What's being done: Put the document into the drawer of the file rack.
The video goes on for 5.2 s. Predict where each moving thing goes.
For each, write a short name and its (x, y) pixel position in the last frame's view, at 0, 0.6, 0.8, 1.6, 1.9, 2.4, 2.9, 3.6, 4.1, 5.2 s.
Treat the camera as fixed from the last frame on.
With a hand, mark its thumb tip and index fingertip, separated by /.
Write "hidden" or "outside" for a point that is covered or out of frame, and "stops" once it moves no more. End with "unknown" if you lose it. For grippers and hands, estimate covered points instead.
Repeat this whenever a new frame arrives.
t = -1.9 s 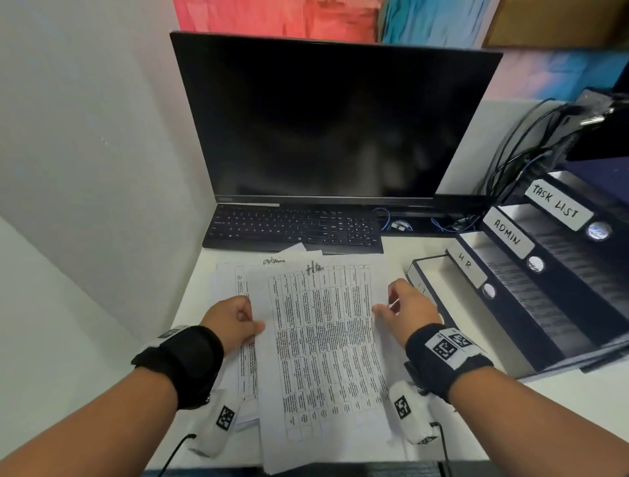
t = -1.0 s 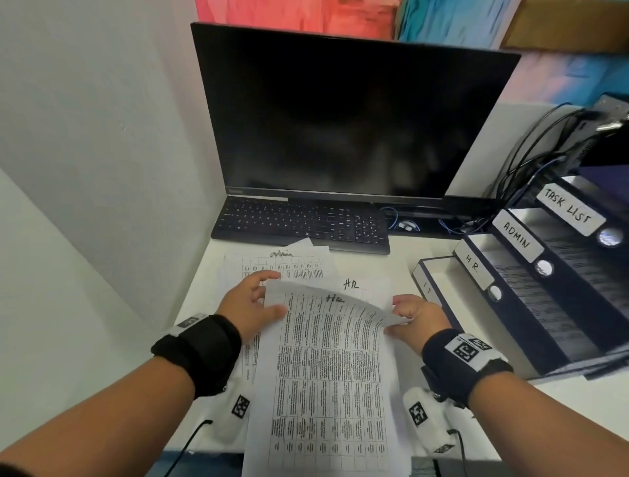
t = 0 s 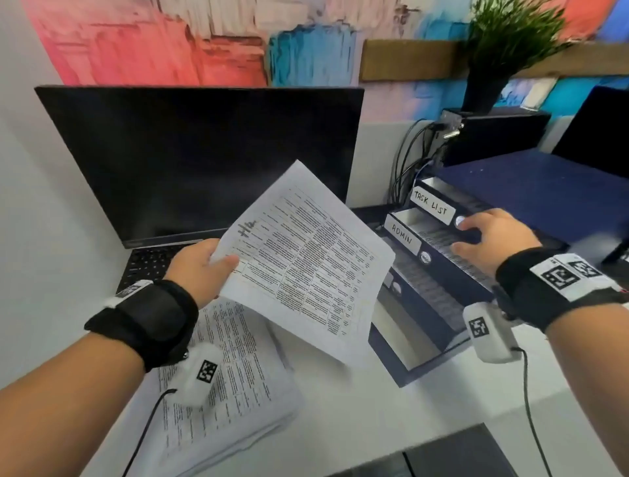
HR table document: (307, 262) (342, 266) (336, 278) (351, 275) (376, 266) (412, 279) (421, 280) (423, 284) (426, 292) (426, 292)
Admin table document: (226, 379) (226, 379) (226, 379) (226, 379) (226, 379) (226, 379) (226, 379) (226, 379) (226, 379) (189, 372)
left hand: (234, 251)/(241, 248) (271, 277)/(277, 267) (267, 287)/(275, 278) (283, 289)/(291, 278) (327, 287)/(334, 270) (398, 296)/(407, 289) (398, 309)/(431, 294) (403, 314)/(442, 294) (392, 321)/(427, 288) (161, 379)/(146, 375)
right hand: (451, 245)/(458, 228) (549, 237)/(544, 217) (548, 236)/(545, 222) (546, 235)/(543, 227) (545, 235)/(543, 228) (546, 236)/(541, 227) (542, 233)/(539, 228) (542, 232)/(539, 229) (543, 235)/(540, 231) (261, 371)/(287, 361)

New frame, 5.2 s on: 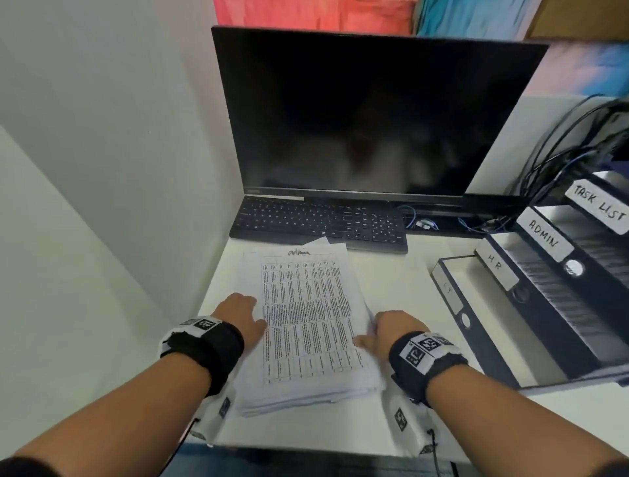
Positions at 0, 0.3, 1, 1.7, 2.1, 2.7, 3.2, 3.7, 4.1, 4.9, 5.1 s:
Admin table document: (307, 320) (307, 321) (321, 320) (329, 342) (328, 357) (342, 368) (355, 358) (416, 344) (484, 256) (550, 242) (553, 234)
HR letter with accompanying sheets: hidden hidden hidden hidden (323, 279) (316, 341) stops
left hand: (264, 316)/(251, 309) (269, 313)/(261, 288) (280, 284)/(264, 271) (299, 310)/(284, 301) (290, 294)/(286, 282) (303, 278)/(284, 241) (350, 259)/(337, 269) (378, 271)/(380, 245) (395, 208)/(390, 216) (446, 233)/(457, 223) (468, 230)/(478, 213)
right hand: (353, 337)/(377, 335) (367, 331)/(378, 330) (391, 340)/(401, 346) (343, 291)/(340, 264) (362, 296)/(367, 301) (383, 285)/(376, 286) (406, 291)/(426, 246) (462, 270)/(452, 264) outside outside outside

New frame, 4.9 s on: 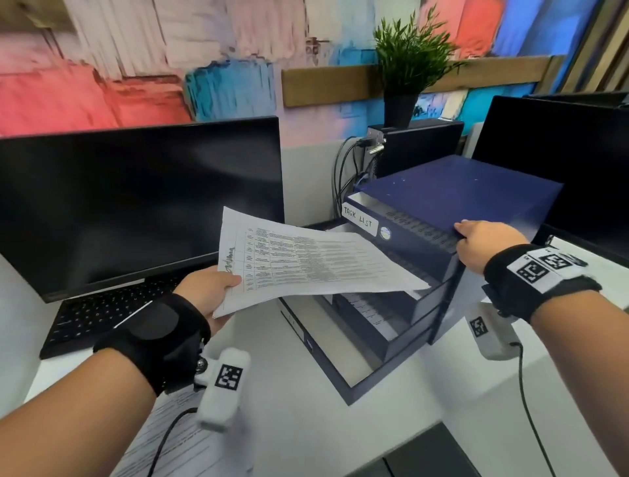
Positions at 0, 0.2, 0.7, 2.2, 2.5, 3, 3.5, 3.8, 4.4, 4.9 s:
Admin table document: (314, 264) (314, 257) (350, 256) (384, 269) (383, 260) stops
HR letter with accompanying sheets: (187, 433) (187, 433) (187, 433) (187, 433) (187, 433) (187, 433) (175, 438) (178, 441) (200, 463) (198, 462)
left hand: (238, 283)/(248, 270) (253, 275)/(262, 256) (327, 267)/(329, 254) (369, 293)/(392, 281) (355, 299)/(381, 259) (188, 375)/(198, 362) (110, 439)/(70, 428) (96, 411)/(72, 408) (134, 419)/(116, 415) (129, 414)/(105, 410)
right hand: (465, 236)/(457, 219) (466, 236)/(458, 218) (462, 244)/(456, 228) (469, 253)/(455, 227) (465, 252)/(456, 229) (280, 313)/(272, 301) (201, 423)/(224, 400) (205, 425)/(228, 388) (178, 385)/(173, 374) (133, 380)/(136, 383)

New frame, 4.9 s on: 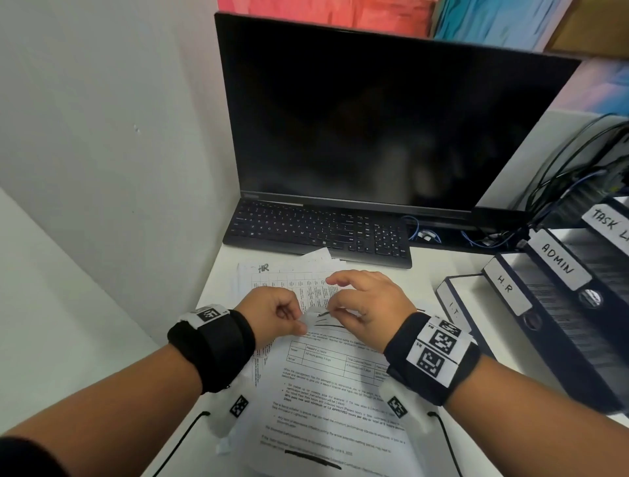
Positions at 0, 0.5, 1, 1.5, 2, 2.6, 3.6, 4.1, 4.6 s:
HR letter with accompanying sheets: (329, 393) (308, 374) (310, 369) (290, 385) (286, 419) (309, 416) (320, 381) (333, 379) (401, 375)
Admin table document: hidden hidden hidden hidden (248, 298) (248, 298) (248, 298) (278, 305) (342, 389)
left hand: (308, 333)/(298, 323) (265, 269)/(260, 266) (250, 269)/(250, 266) (257, 256)/(261, 260) (302, 318)/(299, 312) (302, 312)/(305, 312) (253, 270)/(248, 255) (288, 262)/(277, 242) (318, 272)/(322, 274)
right hand: (332, 309)/(331, 313) (327, 305)/(326, 312) (327, 313)/(327, 320) (314, 311)/(314, 316) (312, 322)/(314, 327) (323, 316)/(322, 312) (335, 297)/(336, 294) (341, 302)/(338, 297) (397, 300)/(419, 252)

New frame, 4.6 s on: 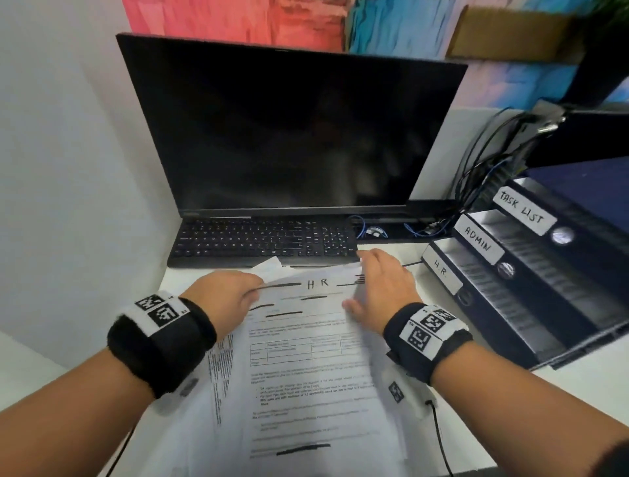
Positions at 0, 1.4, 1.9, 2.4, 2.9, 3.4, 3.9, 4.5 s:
HR letter with accompanying sheets: (314, 369) (398, 260) (379, 264) (279, 303) (272, 310) (343, 289) (422, 294) (426, 297)
left hand: (260, 282)/(266, 283) (338, 265)/(344, 253) (313, 283)/(314, 268) (197, 332)/(187, 314) (185, 318)/(192, 298) (254, 272)/(258, 258) (342, 287)/(352, 277) (343, 299)/(356, 291)
right hand: (341, 298)/(357, 249) (586, 255)/(585, 236) (476, 262)/(482, 244) (353, 271)/(356, 256) (346, 273)/(342, 253) (456, 241)/(459, 226) outside outside

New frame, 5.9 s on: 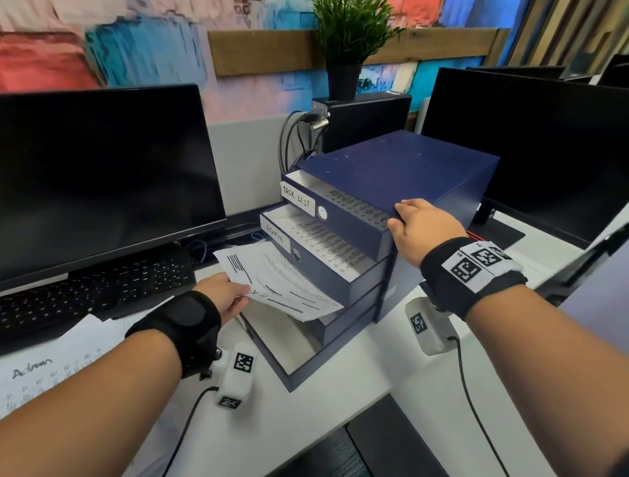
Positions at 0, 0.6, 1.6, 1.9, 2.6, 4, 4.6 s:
HR letter with accompanying sheets: (280, 282) (302, 282) (304, 288) (308, 290) hidden (172, 311) (172, 311)
Admin table document: (49, 379) (49, 379) (49, 379) (49, 379) (49, 379) (17, 461) outside
left hand: (248, 290)/(249, 282) (275, 274)/(274, 274) (264, 292)/(290, 276) (264, 296)/(288, 279) (216, 310)/(234, 272) outside outside
right hand: (391, 215)/(396, 203) (394, 215)/(397, 203) (391, 217)/(398, 202) (390, 217)/(397, 200) (254, 252)/(258, 230) (108, 435)/(126, 403) (39, 402)/(32, 344)

